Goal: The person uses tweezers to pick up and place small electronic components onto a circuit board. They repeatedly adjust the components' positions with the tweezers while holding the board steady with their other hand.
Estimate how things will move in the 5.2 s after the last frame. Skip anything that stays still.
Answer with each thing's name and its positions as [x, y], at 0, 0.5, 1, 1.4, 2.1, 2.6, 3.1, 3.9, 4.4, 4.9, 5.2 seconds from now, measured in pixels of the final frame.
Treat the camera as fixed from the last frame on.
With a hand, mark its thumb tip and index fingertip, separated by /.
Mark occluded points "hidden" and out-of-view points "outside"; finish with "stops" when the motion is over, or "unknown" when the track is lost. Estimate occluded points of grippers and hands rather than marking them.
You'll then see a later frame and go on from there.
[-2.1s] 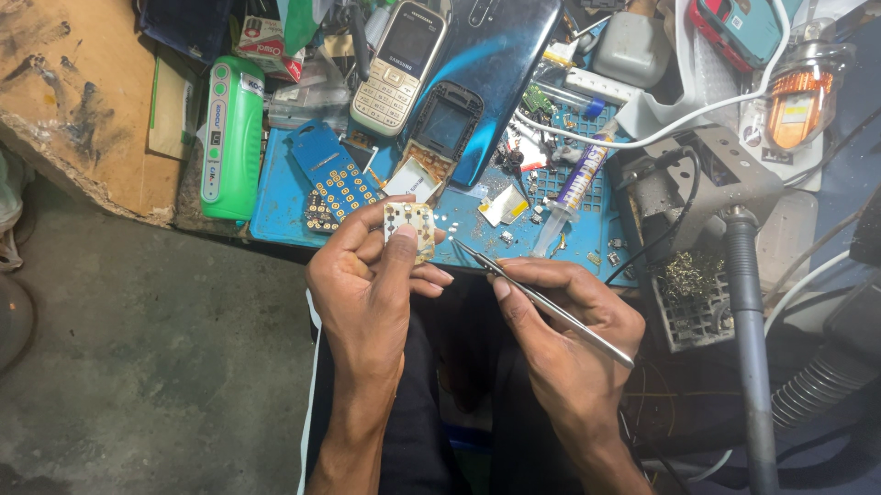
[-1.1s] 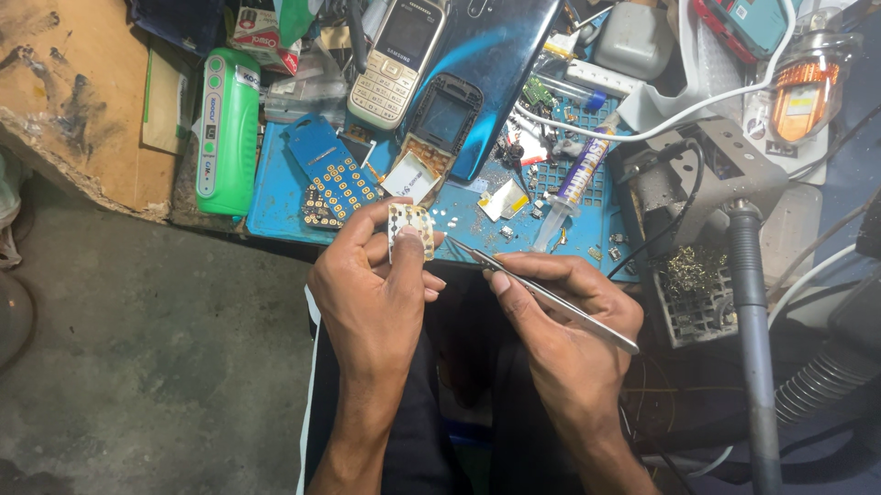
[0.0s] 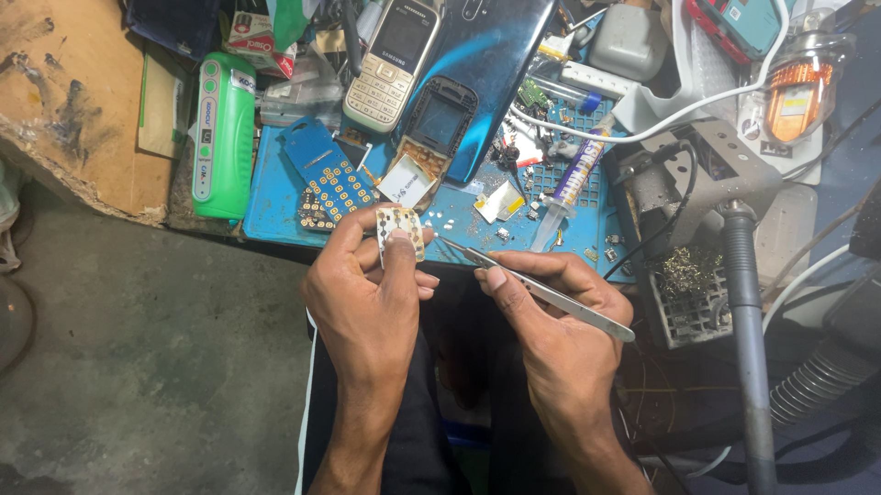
white keypad board with metal dots: [399, 237] [399, 236] [396, 233] [415, 233] [421, 235] [418, 235] [416, 232] [422, 232] stops
metal tweezers: [535, 287] [532, 285] [545, 286] [555, 294] [542, 313] [534, 317] [541, 313] [547, 307] stops
left hand: [402, 230]/[401, 207] [398, 230]/[402, 214] [396, 227]/[406, 211] [413, 226]/[426, 210] [417, 230]/[435, 212] [414, 229]/[433, 213] [412, 227]/[431, 212] [419, 228]/[435, 212] stops
right hand: [498, 276]/[503, 258] [494, 271]/[500, 256] [506, 274]/[512, 258] [513, 282]/[523, 265] [498, 292]/[507, 284] [486, 298]/[495, 289] [494, 300]/[506, 284] [502, 292]/[512, 279] [503, 290]/[511, 277] [510, 291]/[519, 278] [509, 293]/[518, 281]

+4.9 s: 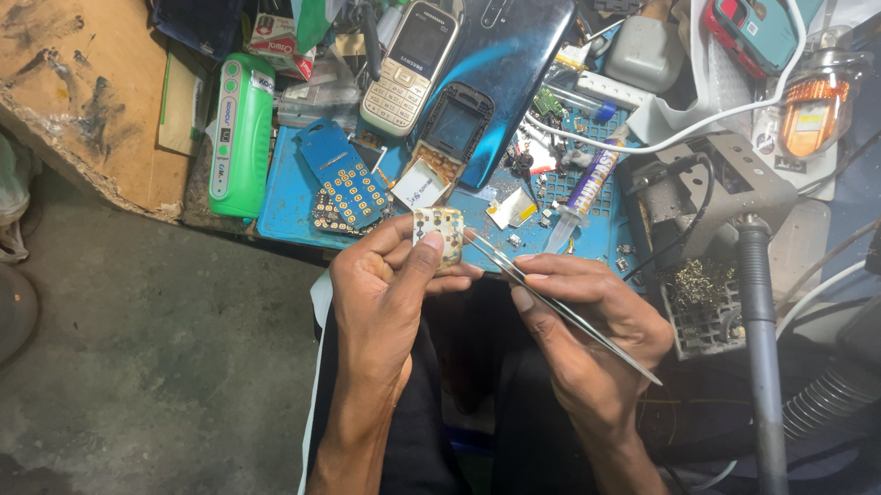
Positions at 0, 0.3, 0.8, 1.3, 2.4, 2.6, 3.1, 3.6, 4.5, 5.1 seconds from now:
white keypad board with metal dots: [438, 238] [438, 237] [443, 237] [451, 242] [459, 249] [470, 264] [480, 269] [478, 266] [457, 269] [451, 271]
metal tweezers: [563, 308] [561, 309] [590, 303] [568, 280] [571, 268] [581, 262] [598, 266] [599, 263] [580, 282] [570, 285]
left hand: [436, 234]/[451, 216] [435, 234]/[450, 214] [441, 234]/[456, 216] [450, 241]/[458, 205] [461, 251]/[464, 193] [472, 266]/[467, 190] [487, 273]/[473, 186] [481, 271]/[469, 187] [470, 264]/[428, 196] [467, 262]/[414, 199]
right hand: [522, 298]/[532, 285] [521, 299]/[531, 287] [546, 284]/[549, 271] [488, 257]/[483, 243] [512, 233]/[495, 214] [500, 236]/[495, 210] [500, 242]/[506, 222] [511, 239]/[507, 218] [487, 253]/[498, 239] [487, 254]/[494, 240]

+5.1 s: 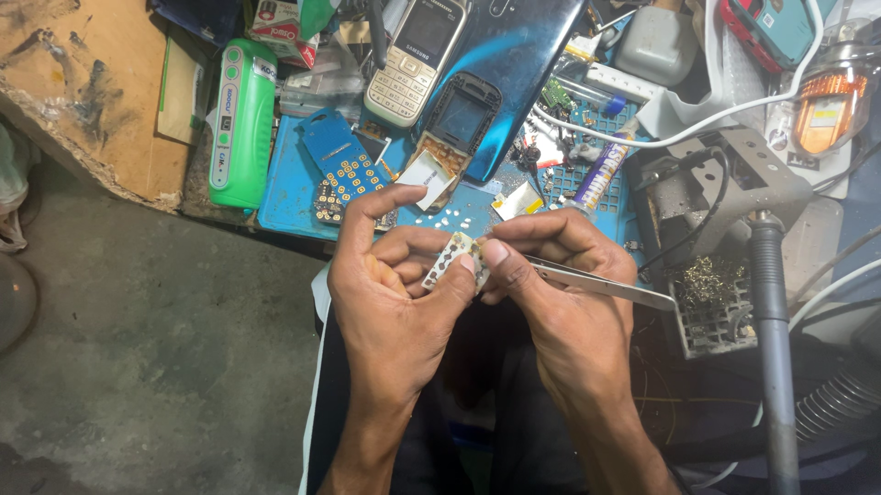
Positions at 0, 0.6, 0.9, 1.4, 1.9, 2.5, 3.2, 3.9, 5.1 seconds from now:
white keypad board with metal dots: [456, 264] [463, 266] [467, 262] [468, 270] [471, 264] [423, 250] [378, 253] [386, 267] [384, 266]
metal tweezers: [578, 279] [583, 277] [585, 276] [576, 280] [582, 278] [593, 286] [539, 298] [528, 298] [519, 307]
left hand: [473, 254]/[419, 189] [484, 259]/[434, 187] [480, 260]/[433, 185] [458, 254]/[407, 187] [453, 249]/[423, 188] [419, 257]/[421, 226] [376, 259]/[363, 233] [384, 272]/[372, 242] [381, 270]/[365, 241]
right hand: [493, 247]/[500, 233] [495, 252]/[512, 223] [498, 250]/[517, 225] [487, 253]/[507, 227] [496, 249]/[518, 222] [522, 239]/[535, 215] [490, 271]/[504, 257] [481, 277]/[493, 259] [473, 284]/[479, 263]

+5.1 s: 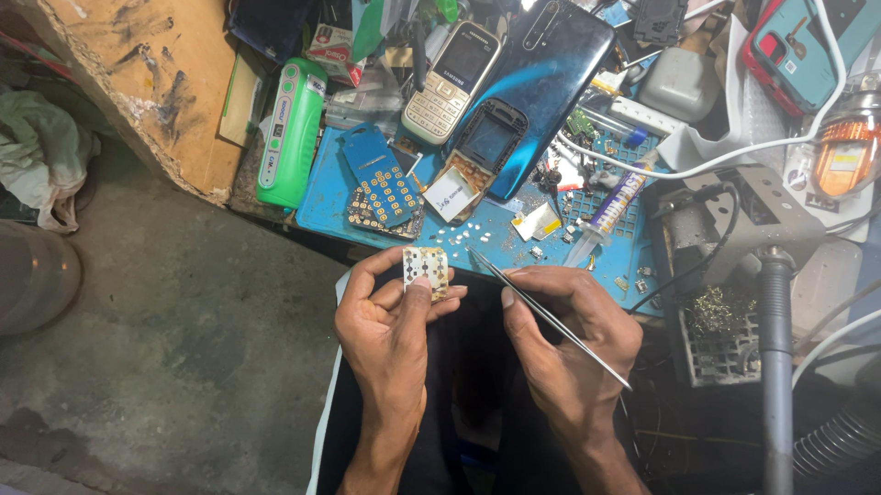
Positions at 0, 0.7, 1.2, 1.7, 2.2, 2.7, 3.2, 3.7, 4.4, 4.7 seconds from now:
left hand: [423, 276]/[410, 249] [425, 276]/[411, 248] [425, 278]/[411, 250] [424, 278]/[410, 250] [423, 276]/[413, 251] [429, 276]/[424, 251] stops
right hand: [509, 295]/[516, 276] [505, 300]/[515, 283] [508, 298]/[516, 285] [514, 294]/[525, 284] [512, 305]/[524, 297] [498, 299]/[507, 293] stops

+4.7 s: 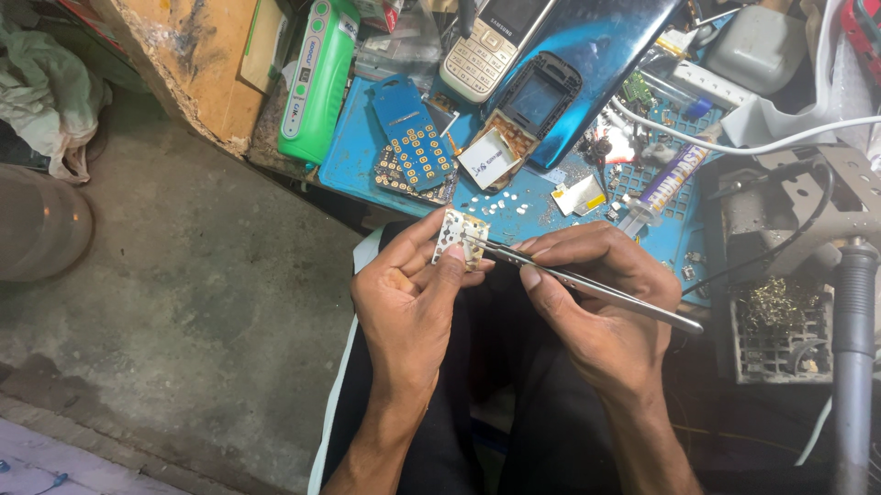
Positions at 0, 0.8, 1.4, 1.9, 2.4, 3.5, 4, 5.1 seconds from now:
metal tweezers: [580, 282] [577, 282] [577, 283] [579, 283] [579, 283] [621, 300] [607, 300] [592, 313]
right hand: [530, 271]/[541, 256] [529, 271]/[541, 254] [528, 270]/[540, 253] [529, 272]/[541, 255] [533, 269]/[546, 254] [571, 265]/[586, 260] [560, 269]/[572, 260] [541, 282]/[560, 278]

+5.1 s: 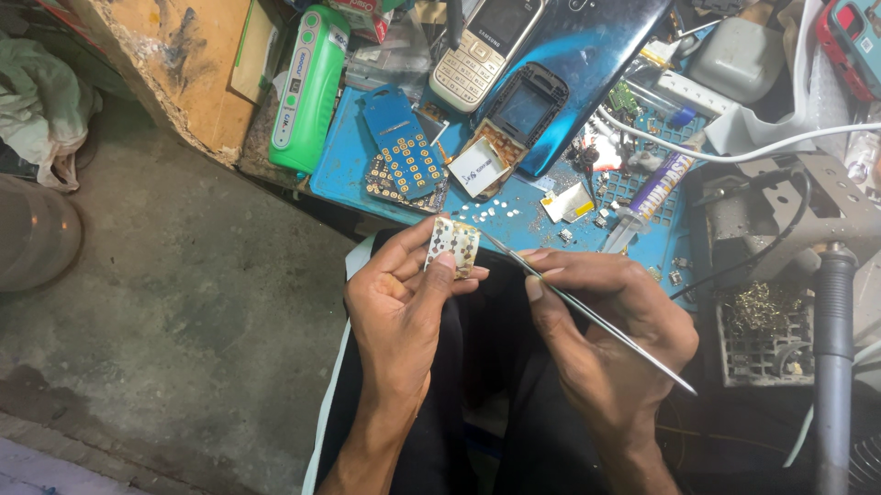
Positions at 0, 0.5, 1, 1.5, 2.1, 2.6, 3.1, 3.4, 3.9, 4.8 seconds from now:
metal tweezers: [585, 311] [577, 320] [569, 323] [570, 323] [565, 324] [562, 323] [565, 324] [573, 309] [591, 305] [592, 294]
right hand: [535, 281]/[554, 277] [525, 289]/[543, 286] [513, 294]/[534, 295] [515, 297]/[537, 296] [510, 300]/[529, 301] [509, 302]/[528, 301] [513, 297]/[531, 302] [524, 290]/[542, 291] [540, 284]/[564, 279] [544, 276]/[563, 271]

